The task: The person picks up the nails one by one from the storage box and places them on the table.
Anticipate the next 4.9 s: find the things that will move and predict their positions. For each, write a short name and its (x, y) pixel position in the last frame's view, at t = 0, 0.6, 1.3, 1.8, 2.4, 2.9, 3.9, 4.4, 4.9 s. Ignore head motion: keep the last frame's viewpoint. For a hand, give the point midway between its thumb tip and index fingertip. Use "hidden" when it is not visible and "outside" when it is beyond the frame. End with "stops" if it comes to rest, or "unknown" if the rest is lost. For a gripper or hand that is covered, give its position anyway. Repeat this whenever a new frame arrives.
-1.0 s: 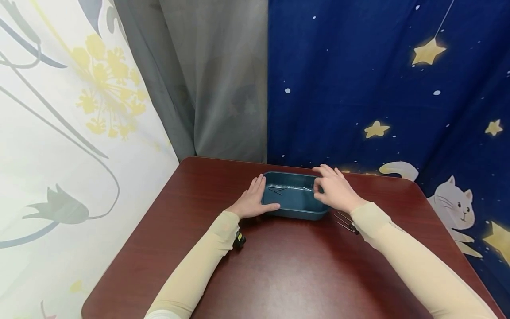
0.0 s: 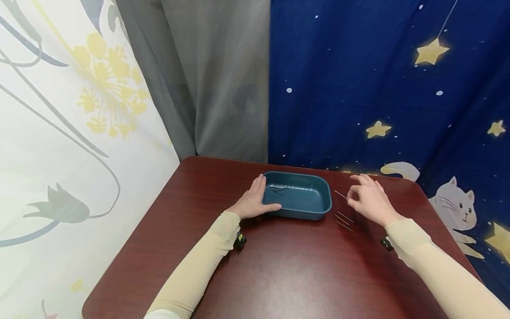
thin metal nail: (341, 195) (348, 206) (349, 213) (349, 214) hidden hidden hidden hidden hidden
right hand: (346, 200) (353, 212) (354, 219) (354, 219) (332, 197) (317, 187) (318, 190) unknown

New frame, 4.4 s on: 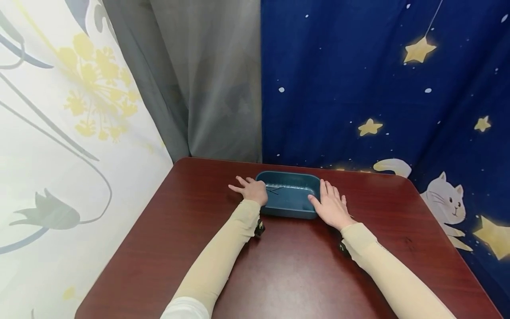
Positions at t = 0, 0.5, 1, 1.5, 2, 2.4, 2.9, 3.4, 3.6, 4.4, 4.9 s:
thin metal nail: hidden (268, 191) (264, 184) (249, 179) (235, 189) (221, 198) (217, 201) stops
left hand: (258, 190) (262, 198) (257, 194) (241, 187) (224, 196) (211, 205) (207, 206) (207, 206) (212, 198) (268, 181) (264, 189)

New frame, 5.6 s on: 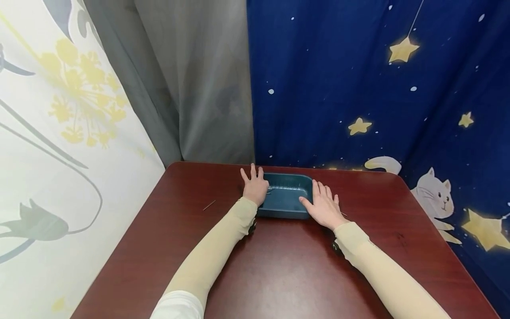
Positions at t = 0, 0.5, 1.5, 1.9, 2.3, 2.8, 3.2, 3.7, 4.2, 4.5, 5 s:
thin metal nail: hidden hidden (271, 188) (268, 188) (266, 189) (254, 187) (241, 188) (225, 195) (218, 205) (213, 207) (211, 207)
left hand: (259, 189) (263, 196) (261, 197) (258, 194) (255, 193) (242, 192) (229, 195) (213, 203) (206, 212) (200, 213) (198, 212)

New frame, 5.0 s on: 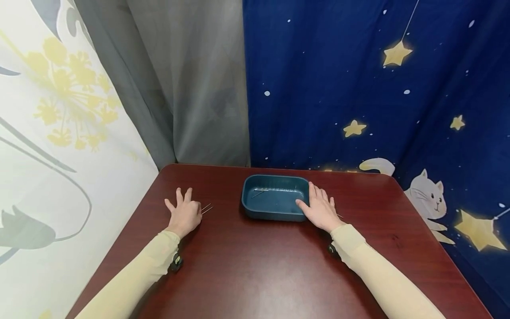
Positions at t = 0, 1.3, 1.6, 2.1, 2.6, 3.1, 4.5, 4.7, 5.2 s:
thin metal nail: hidden hidden hidden hidden hidden (268, 202) (262, 194) (259, 193) (250, 195)
left hand: (194, 215) (245, 187) (256, 192) (257, 191) (258, 192) (257, 194) (252, 200) (247, 200) (237, 202)

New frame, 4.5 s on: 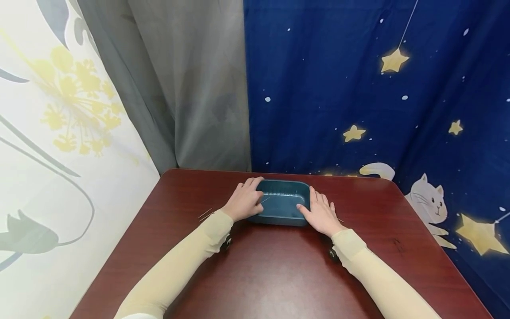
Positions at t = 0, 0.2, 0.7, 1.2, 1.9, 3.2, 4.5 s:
thin metal nail: (263, 198) (260, 198) (251, 200) (232, 205) (213, 213) (209, 218) (207, 221)
left hand: (253, 205) (248, 205) (238, 206) (220, 211) (202, 218) (199, 222) (252, 192)

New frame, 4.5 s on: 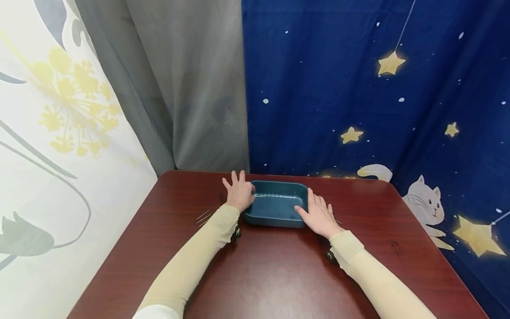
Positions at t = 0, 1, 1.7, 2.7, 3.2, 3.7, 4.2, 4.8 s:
thin metal nail: hidden hidden hidden (260, 197) (254, 197) (238, 199) (220, 215) (210, 225)
left hand: (250, 194) (251, 192) (254, 200) (249, 203) (242, 204) (226, 208) (206, 224) (198, 232)

